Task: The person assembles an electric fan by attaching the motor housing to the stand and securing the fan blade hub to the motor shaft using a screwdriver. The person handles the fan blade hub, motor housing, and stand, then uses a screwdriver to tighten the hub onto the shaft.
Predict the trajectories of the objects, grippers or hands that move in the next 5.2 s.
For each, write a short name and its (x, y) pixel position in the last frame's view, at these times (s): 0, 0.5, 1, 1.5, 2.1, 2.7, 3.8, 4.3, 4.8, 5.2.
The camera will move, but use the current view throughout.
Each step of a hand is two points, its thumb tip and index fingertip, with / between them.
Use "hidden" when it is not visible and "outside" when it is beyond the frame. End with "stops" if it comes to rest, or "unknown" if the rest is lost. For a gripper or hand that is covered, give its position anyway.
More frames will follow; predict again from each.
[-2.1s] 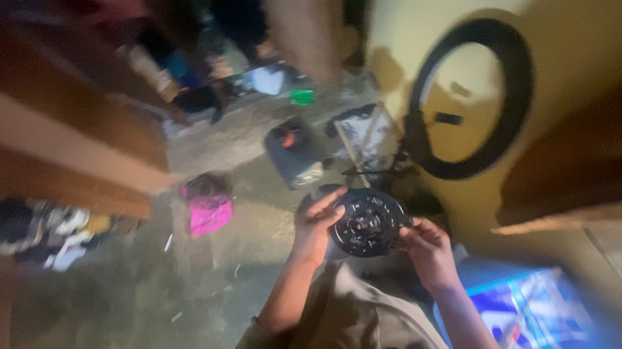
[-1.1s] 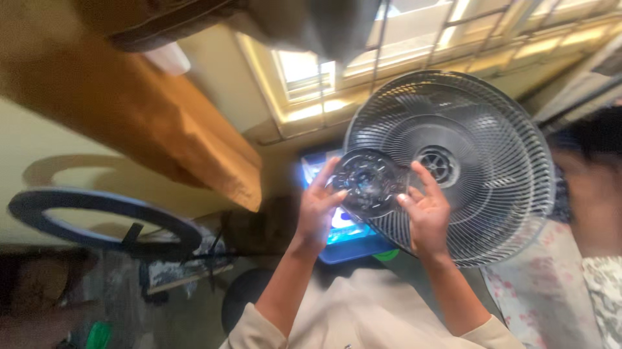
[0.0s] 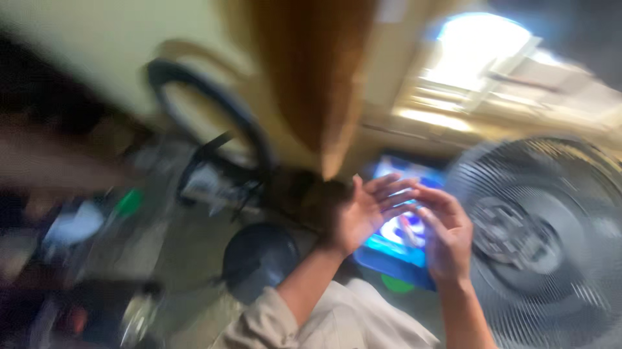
left hand: (354, 177)/(399, 174) outside/(187, 334) outside/(171, 348) outside/(175, 316) outside/(171, 313) (139, 348)/(171, 302) (142, 340)/(177, 293) outside/(172, 313) outside/(173, 316) outside/(169, 321)
right hand: (421, 212)/(423, 191) (222, 295)/(215, 289) (175, 339)/(183, 340) (180, 332)/(184, 338) (179, 328)/(183, 346) (184, 325)/(184, 336) (179, 343)/(183, 348) (190, 335)/(193, 348) (187, 338)/(192, 343) (184, 339)/(189, 346)

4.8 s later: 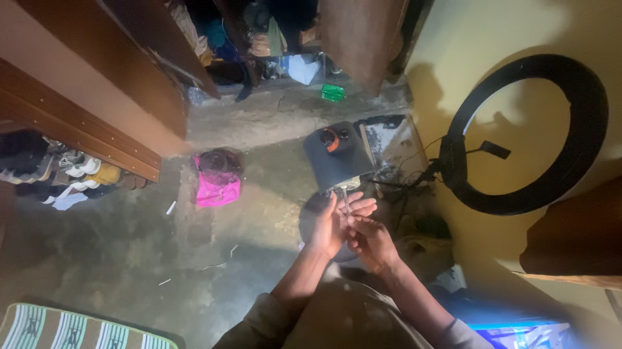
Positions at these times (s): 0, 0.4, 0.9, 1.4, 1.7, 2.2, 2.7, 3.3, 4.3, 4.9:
small black knob: (328, 137) (328, 137) (328, 137) (328, 137) (328, 137) (328, 137) (328, 137) (317, 134) (400, 179) (543, 287)
left hand: (328, 193)/(361, 193) (336, 201)/(361, 194) (330, 203)/(348, 193) (323, 201)/(345, 192) (329, 200)/(347, 192) (333, 197)/(346, 192) (330, 202)/(334, 208) (340, 200)/(350, 197) (368, 232)/(384, 233) (468, 240)/(481, 247)
right hand: (353, 215)/(349, 221) (351, 213)/(347, 220) (350, 214)/(341, 224) (353, 213)/(344, 222) (355, 210)/(347, 221) (380, 179)/(384, 170) (338, 143)/(343, 127) (326, 146)/(319, 131) (404, 178)/(386, 175) (524, 290)/(523, 282)

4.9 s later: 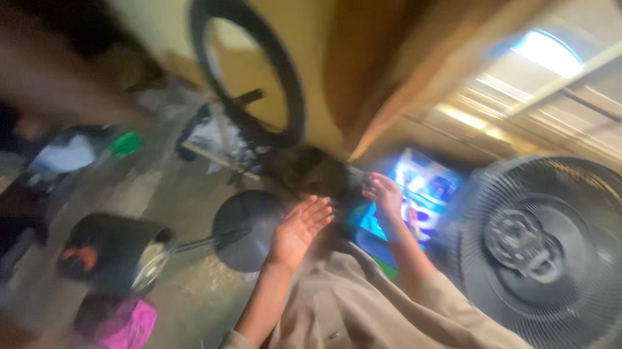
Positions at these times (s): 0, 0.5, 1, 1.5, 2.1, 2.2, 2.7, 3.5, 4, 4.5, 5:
black fan motor housing with orange dial mark: (112, 252) (112, 252) (112, 252) (112, 252) (112, 252) (112, 252) (112, 252) (112, 252) (112, 252) (112, 252) (114, 284)
left hand: (297, 209)/(313, 198) (311, 209)/(326, 204) (289, 225)/(304, 216) (218, 283)/(227, 268) (153, 340)/(167, 312) (158, 333)/(169, 307) (172, 315)/(177, 298) (175, 316)/(177, 299) (172, 317)/(176, 300) (165, 320)/(177, 314) (125, 322)/(131, 307)
right hand: (375, 180)/(371, 173) (408, 172)/(415, 166) (382, 173)/(386, 165) (247, 258)/(240, 258) (149, 283)/(140, 283) (110, 282)/(97, 280) (81, 282)/(65, 287) (75, 284)/(57, 287) (70, 296)/(54, 284) (75, 290)/(73, 268) (73, 295)/(66, 292)

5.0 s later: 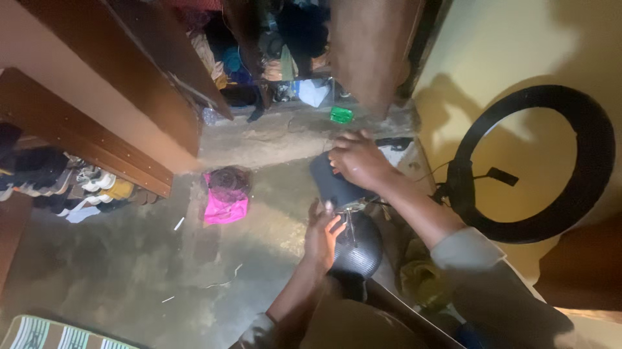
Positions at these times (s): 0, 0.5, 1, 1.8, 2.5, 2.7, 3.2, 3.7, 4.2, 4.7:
black fan motor housing with orange dial mark: (336, 179) (340, 181) (341, 180) (346, 174) (346, 169) (345, 168) (345, 170) (345, 170) (344, 176) (345, 182)
left hand: (327, 206)/(316, 199) (340, 201)/(321, 195) (338, 197)/(324, 193) (326, 195)/(328, 194) (320, 183)/(326, 191) (318, 180)/(325, 191) (318, 182)/(325, 193) (319, 182)/(329, 198) (322, 192)/(325, 198) (320, 201)/(329, 205)
right hand: (335, 164)/(335, 159) (340, 170)/(342, 158) (338, 164)/(340, 150) (379, 181)/(374, 177) (379, 169)/(379, 171) (377, 168)/(377, 170) (372, 169)/(373, 170) (374, 171)/(376, 171) (373, 181)/(375, 176) (372, 193)/(376, 184)

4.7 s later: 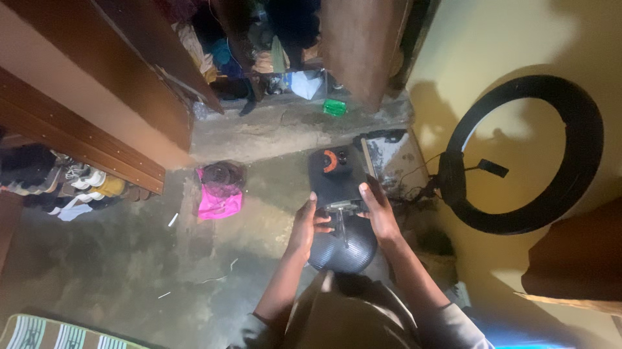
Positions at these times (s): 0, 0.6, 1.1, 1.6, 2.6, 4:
black fan motor housing with orange dial mark: (337, 175) (338, 176) (332, 176) (328, 175) (326, 183) (335, 183)
left hand: (313, 196)/(322, 200) (311, 186)/(296, 171) (334, 185)/(311, 165) (329, 181)/(317, 166) (326, 192)/(321, 177) (333, 194)/(314, 170)
right hand: (364, 186)/(368, 177) (367, 185)/(371, 177) (340, 159)/(338, 144) (336, 160)/(332, 144) (338, 175)/(334, 161) (339, 167)/(339, 157)

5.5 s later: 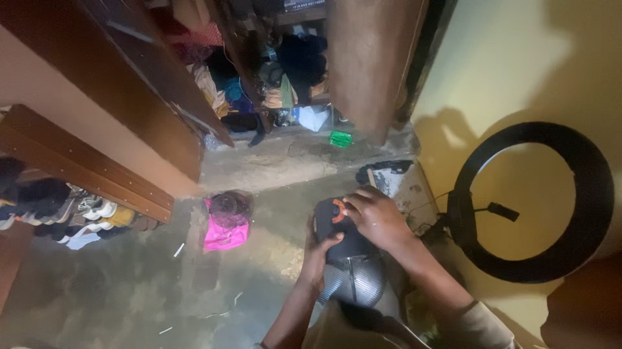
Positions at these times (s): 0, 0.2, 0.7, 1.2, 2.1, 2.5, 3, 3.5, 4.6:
right hand: (345, 211)/(346, 198) (338, 225)/(342, 195) (352, 213)/(346, 199) (355, 224)/(352, 207) (351, 220)/(347, 204) (352, 210)/(343, 199) (349, 211)/(348, 197) (349, 209)/(352, 197) (348, 216)/(351, 195)

